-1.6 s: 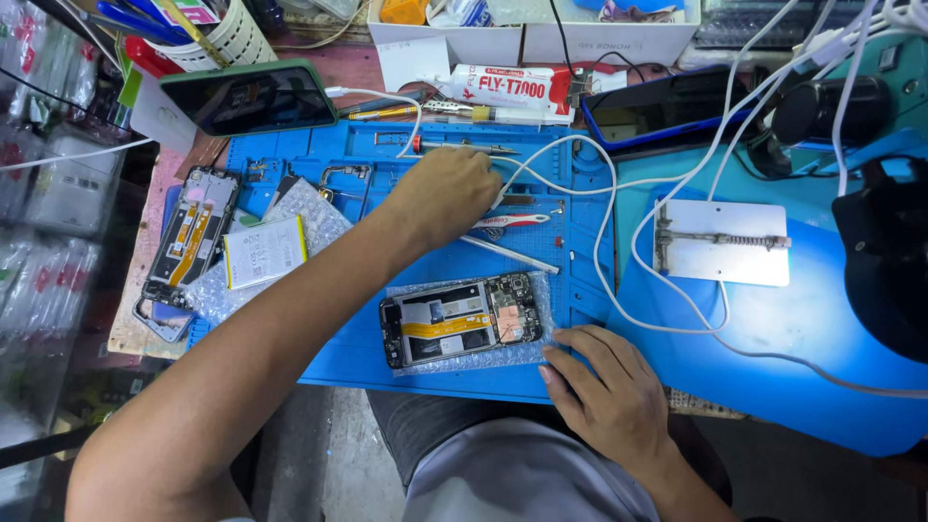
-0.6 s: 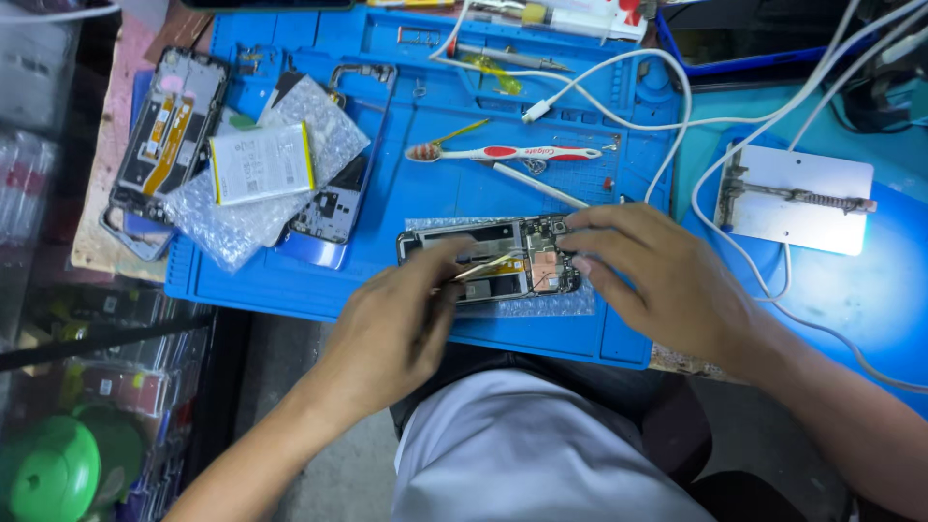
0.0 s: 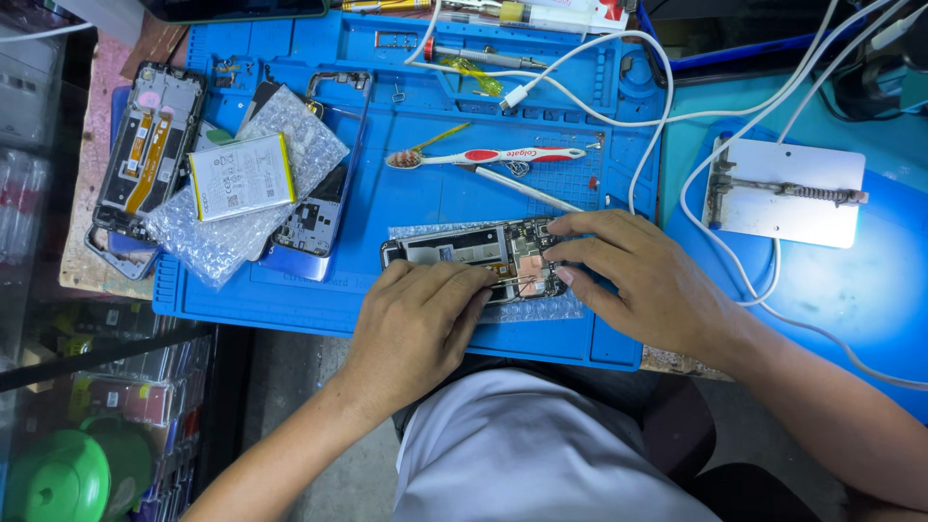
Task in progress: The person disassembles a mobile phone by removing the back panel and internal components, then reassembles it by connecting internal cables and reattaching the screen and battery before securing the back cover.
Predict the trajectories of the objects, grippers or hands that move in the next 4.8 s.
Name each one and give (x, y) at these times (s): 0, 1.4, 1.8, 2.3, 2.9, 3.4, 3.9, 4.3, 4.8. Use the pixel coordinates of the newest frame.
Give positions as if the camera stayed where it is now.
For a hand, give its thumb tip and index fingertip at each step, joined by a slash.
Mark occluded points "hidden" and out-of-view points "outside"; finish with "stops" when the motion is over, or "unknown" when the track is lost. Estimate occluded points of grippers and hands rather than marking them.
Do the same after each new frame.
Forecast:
curved metal tweezers: (490, 284) (500, 287) (516, 299) (524, 301) stops
left hand: (484, 301)/(488, 274) (488, 300)/(490, 283) (501, 315)/(505, 298) (505, 328)/(518, 299) stops
right hand: (569, 282)/(554, 258) (573, 273)/(571, 258) (566, 280)/(564, 264) (564, 288)/(567, 272) stops

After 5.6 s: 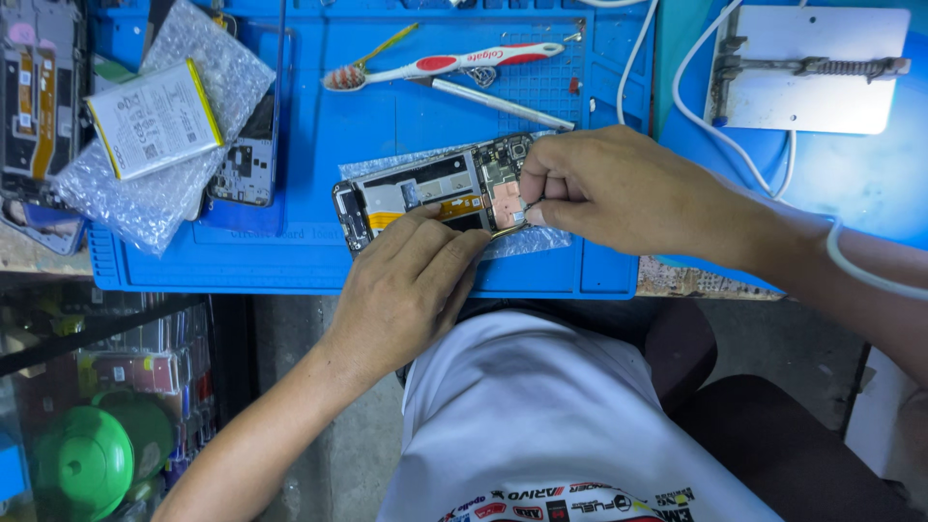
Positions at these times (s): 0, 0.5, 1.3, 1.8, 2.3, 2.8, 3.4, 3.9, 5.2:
open phone chassis with motherboard and copper shield: (438, 194) (437, 207) (429, 205) (430, 202) (434, 200) (433, 196) (430, 198) (429, 201) (414, 209)
curved metal tweezers: (496, 235) (378, 286) (340, 313) (355, 302) (359, 293) (460, 285) (469, 298) (470, 293) (316, 162)
left hand: (480, 267)/(485, 235) (377, 288)/(377, 265) (368, 304)/(363, 272) (368, 295)/(367, 273) (369, 293)/(366, 269) (488, 296)/(490, 233) (491, 305)/(485, 243) (492, 312)/(498, 234) (226, 131)/(210, 46)
right hand: (537, 216)/(537, 195) (528, 214)/(522, 193) (419, 250)/(421, 237) (522, 235)/(504, 216) (507, 222)/(510, 208) (511, 225)/(511, 206) (519, 219)/(509, 200) (532, 228)/(527, 207) (530, 259)/(532, 227)

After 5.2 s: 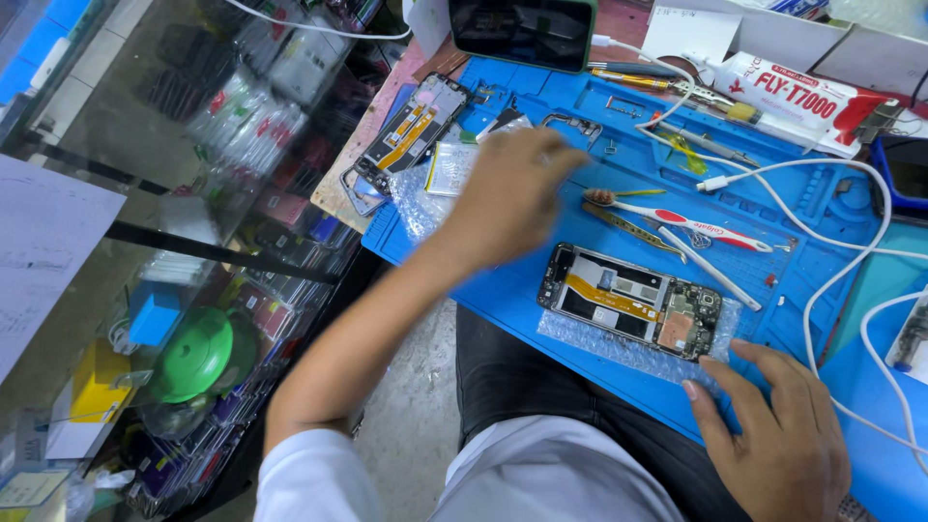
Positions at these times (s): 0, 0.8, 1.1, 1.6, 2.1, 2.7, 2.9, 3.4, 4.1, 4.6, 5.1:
open phone chassis with motherboard and copper shield: (628, 302) (628, 302) (628, 302) (628, 302) (628, 302) (628, 302) (628, 302) (628, 302) (628, 302) (638, 297) (596, 223)
phone screen panel with silver back and flex cable: hidden (494, 181) (482, 163) (493, 167) (734, 252) (577, 249) (560, 246) (574, 267) (839, 343) (879, 351) (666, 285)
white phone battery with yellow edges: (455, 170) (472, 146) (435, 110) (414, 110) (465, 179) stops
bubble wrap sleeve: (442, 186) (483, 159) (458, 142) (449, 144) (456, 173) (455, 187) stops
left hand: (549, 200)/(586, 161) (475, 162)/(467, 102) (440, 131)/(434, 103) (417, 132)/(422, 116) (467, 191)/(479, 144) (504, 249)/(618, 221) (496, 242)/(606, 222) (514, 255)/(629, 254) (612, 325)/(656, 241) (625, 336)/(679, 296) (581, 221)/(605, 169)
right hand: (690, 383)/(707, 358) (592, 219)/(590, 197) (497, 149)/(535, 124) (513, 128)/(544, 111) (796, 303)/(869, 252) (626, 365)/(637, 345) (645, 369)/(673, 354) (649, 361)/(658, 345) (847, 369)/(776, 296) (910, 405)/(822, 313) (650, 339)/(679, 260)

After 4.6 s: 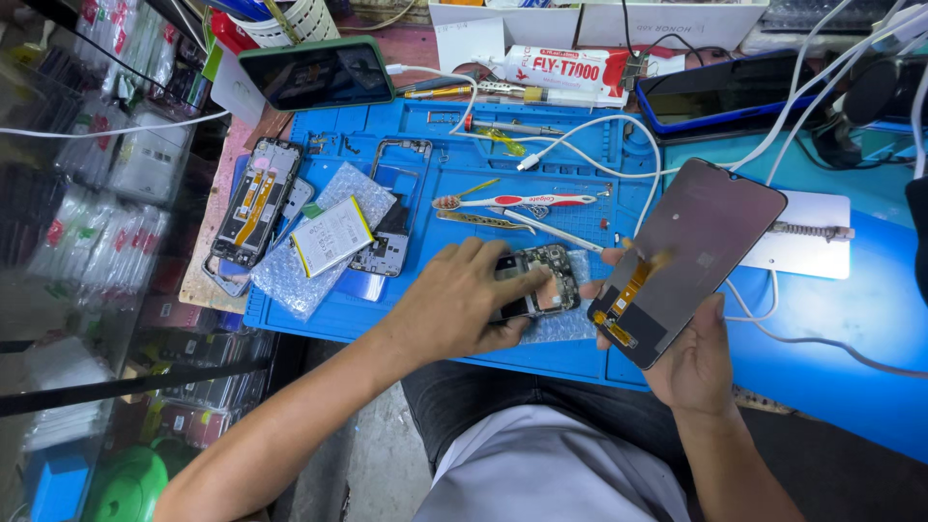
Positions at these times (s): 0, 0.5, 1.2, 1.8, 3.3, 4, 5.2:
open phone chassis with motherboard and copper shield: (515, 286) (446, 238) (493, 249) (521, 263) (507, 300) (507, 302) (513, 298)
phone screen panel with silver back and flex cable: (687, 261) (519, 269) (513, 271) (527, 262) hidden hidden hidden
left hand: (515, 323)/(541, 273) (422, 244)/(433, 190) (496, 283)/(474, 208) (531, 306)/(508, 229) (503, 300)/(504, 281) (506, 306)/(510, 274) (514, 300)/(518, 274)
right hand: (717, 296)/(642, 246) (520, 321)/(522, 244) (515, 324)/(523, 251) (543, 323)/(532, 260) (557, 346)/(553, 299) (549, 340)/(560, 282) (535, 360)/(541, 296)

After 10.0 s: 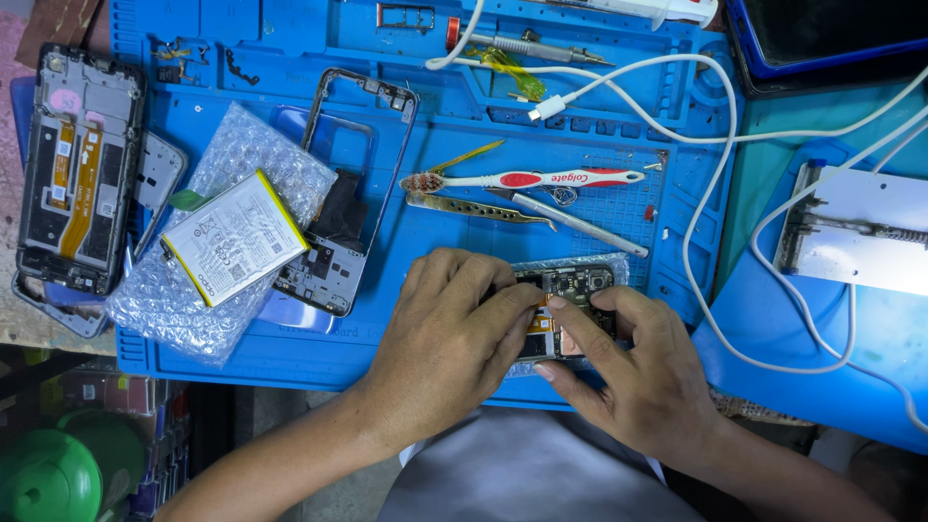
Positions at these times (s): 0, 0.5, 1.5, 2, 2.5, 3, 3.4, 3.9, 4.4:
open phone chassis with motherboard and copper shield: (525, 313) (527, 312) (529, 320) (511, 323) (523, 344) (519, 323) (505, 328) (517, 311) (517, 311)
white phone battery with yellow edges: (235, 238) (235, 238) (235, 238) (235, 238) (235, 238) (258, 206) (248, 207) (566, 344) (529, 397)
bubble wrap sleeve: (222, 233) (222, 233) (222, 233) (222, 233) (222, 233) (243, 212) (238, 239) (181, 271) (181, 271)
left hand: (525, 326)/(534, 293) (523, 327)/(532, 293) (523, 328)/(529, 297) (491, 385)/(494, 314) (501, 410)/(519, 330) (262, 278)/(225, 160) (269, 277)/(173, 128) (595, 443)/(538, 319) (497, 482)/(525, 432)
right hand: (544, 374)/(554, 307) (544, 374)/(554, 309) (537, 372)/(552, 305) (544, 367)/(550, 303) (546, 375)/(562, 308) (562, 356)/(584, 297) (548, 366)/(568, 296) (588, 422)/(616, 367) (587, 399)/(580, 363)

